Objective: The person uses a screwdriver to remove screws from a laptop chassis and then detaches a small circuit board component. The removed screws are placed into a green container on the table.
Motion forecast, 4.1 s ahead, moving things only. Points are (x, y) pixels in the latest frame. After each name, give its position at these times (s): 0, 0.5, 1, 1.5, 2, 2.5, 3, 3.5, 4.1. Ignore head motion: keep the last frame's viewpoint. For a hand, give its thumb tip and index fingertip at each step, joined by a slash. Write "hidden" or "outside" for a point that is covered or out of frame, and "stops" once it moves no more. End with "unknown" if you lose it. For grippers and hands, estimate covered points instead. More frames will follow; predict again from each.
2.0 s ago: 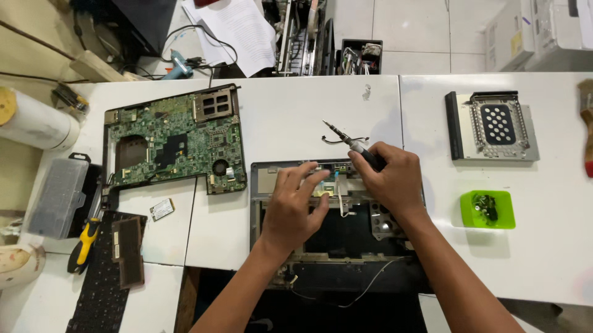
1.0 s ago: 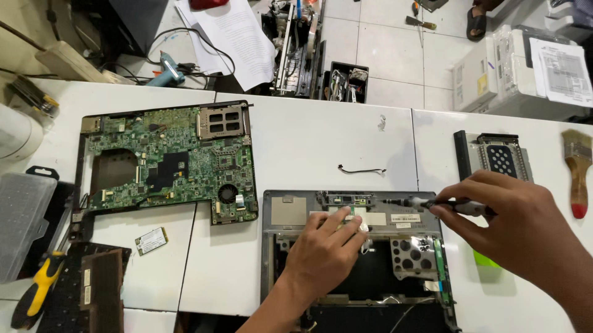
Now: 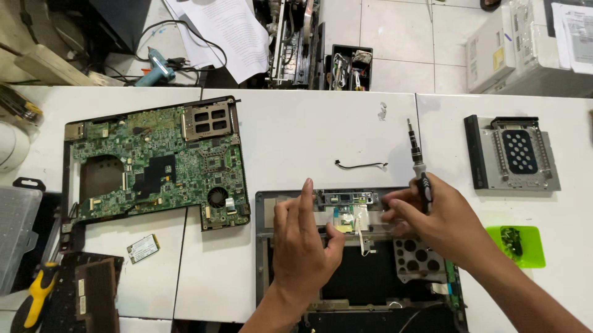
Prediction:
grey and black precision screwdriver: (420, 169) (425, 165) (427, 162) (366, 205) (355, 203) (356, 204) (355, 203) (327, 186) (325, 192)
left hand: (328, 224)/(308, 183) (317, 221)/(300, 178) (320, 222)/(301, 180) (316, 222)/(295, 180) (309, 219)/(292, 180) (308, 219)/(290, 180) (310, 218)/(290, 179) (283, 221)/(274, 176) (296, 202)/(307, 198)
right hand: (391, 200)/(399, 201) (392, 197)/(408, 193) (396, 192)/(404, 194) (378, 220)/(371, 204) (363, 216)/(358, 201) (366, 216)/(361, 201) (365, 214)/(362, 198) (335, 177)/(352, 188) (331, 193)/(349, 193)

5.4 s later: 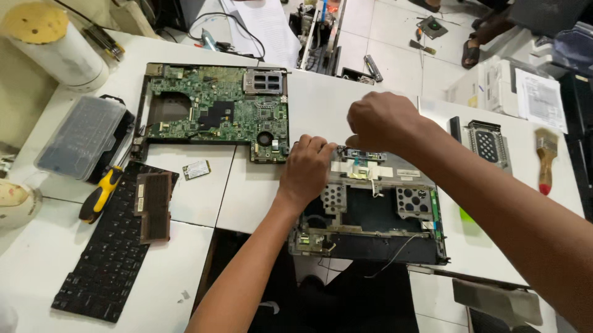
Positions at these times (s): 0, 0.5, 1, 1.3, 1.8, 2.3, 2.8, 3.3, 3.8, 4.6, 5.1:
grey and black precision screwdriver: hidden (358, 143) (353, 144) (353, 142) (380, 134) (416, 163) (410, 155) (379, 145) (378, 148) (375, 149) (371, 150)
right hand: (351, 142)/(362, 137) (365, 140)/(372, 136) (361, 139)/(367, 134) (361, 136)/(365, 132) (388, 137)/(390, 131) (420, 166)/(418, 160) (406, 160)/(405, 150) (379, 150)/(379, 141) (378, 155)/(378, 144) stops

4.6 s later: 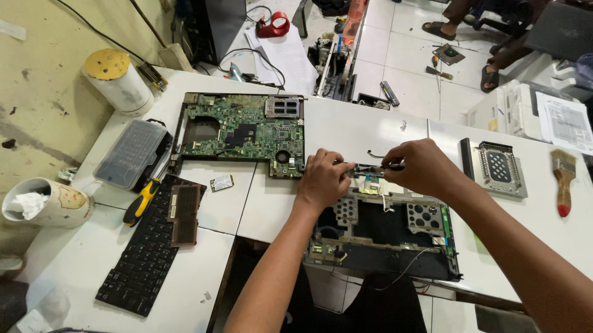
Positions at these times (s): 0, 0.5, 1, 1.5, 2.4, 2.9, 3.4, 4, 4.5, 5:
grey and black precision screwdriver: (384, 167) (380, 168) (358, 163) (361, 163) (398, 158) (405, 185) (414, 182) (561, 232) (544, 231) (543, 232)
left hand: (344, 175)/(351, 169) (344, 175)/(351, 168) (342, 175)/(351, 167) (344, 176)/(349, 172) (347, 174)/(351, 168) (349, 170)/(347, 171) (353, 162)/(349, 162) (486, 219)/(497, 216) (492, 212)/(504, 200) (372, 182)/(371, 165)
right hand: (384, 173)/(384, 163) (386, 172)/(386, 162) (361, 153)/(361, 146) (364, 163)/(375, 158) (408, 164)/(402, 155) (403, 191)/(411, 186) (412, 189)/(419, 184) (559, 239)/(565, 243) (543, 236)/(547, 240) (545, 238)/(549, 241)

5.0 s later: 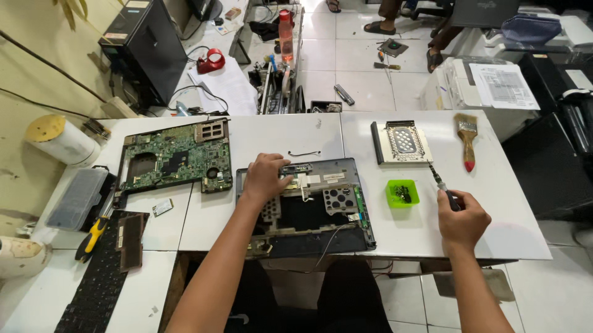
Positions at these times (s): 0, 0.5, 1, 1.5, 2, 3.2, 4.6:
grey and black precision screwdriver: (442, 186) (440, 186) (438, 185) (430, 181) (333, 170) (330, 172) (311, 183)
small narrow circuit board with metal bracket: (296, 168) (297, 168) (301, 168) (304, 169) hidden (255, 148) (277, 236)
left hand: (292, 177)/(289, 162) (297, 171)/(289, 171) (289, 175)/(285, 175) (288, 175)/(284, 176) (296, 173)/(291, 167) (248, 149)/(248, 146) (272, 238)/(271, 240)
right hand: (443, 191)/(449, 193) (440, 191)/(445, 193) (438, 191)/(444, 192) (430, 187)/(437, 186) (332, 177)/(340, 173) (330, 182)/(338, 178) (297, 235)/(296, 224)

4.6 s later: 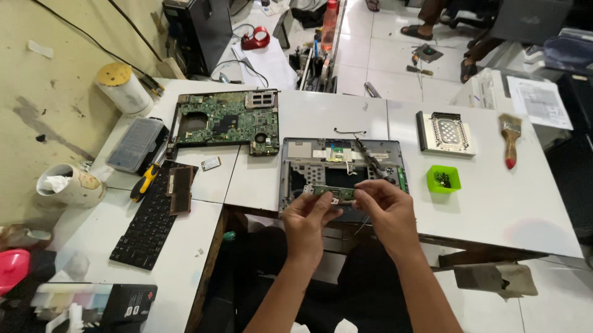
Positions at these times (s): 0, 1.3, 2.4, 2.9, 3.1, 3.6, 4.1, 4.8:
small narrow circuit board with metal bracket: (334, 194) (341, 173) stops
left hand: (329, 195)/(328, 197) (336, 177)/(335, 164) (337, 177)/(336, 161) (336, 174)/(335, 161) (336, 177)/(337, 164) (335, 174)/(336, 160) (338, 176)/(337, 161) (339, 172)/(338, 166)
right hand: (356, 193)/(355, 184) (355, 176)/(359, 170) (353, 179)/(356, 166) (354, 178)/(355, 168) (355, 178)/(360, 164) (356, 177)/(359, 168) (358, 177)/(361, 165) (362, 174)/(363, 169)

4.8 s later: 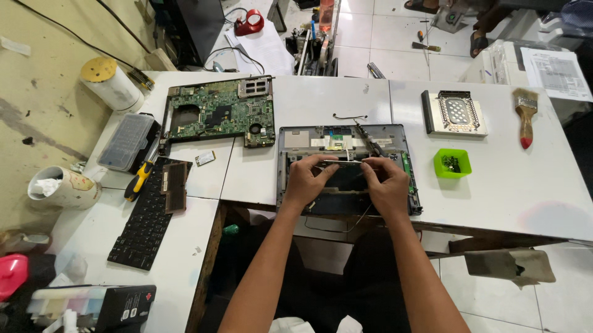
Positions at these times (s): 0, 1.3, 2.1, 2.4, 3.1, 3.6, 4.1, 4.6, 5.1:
left hand: (339, 163)/(338, 157) (331, 163)/(327, 147) stops

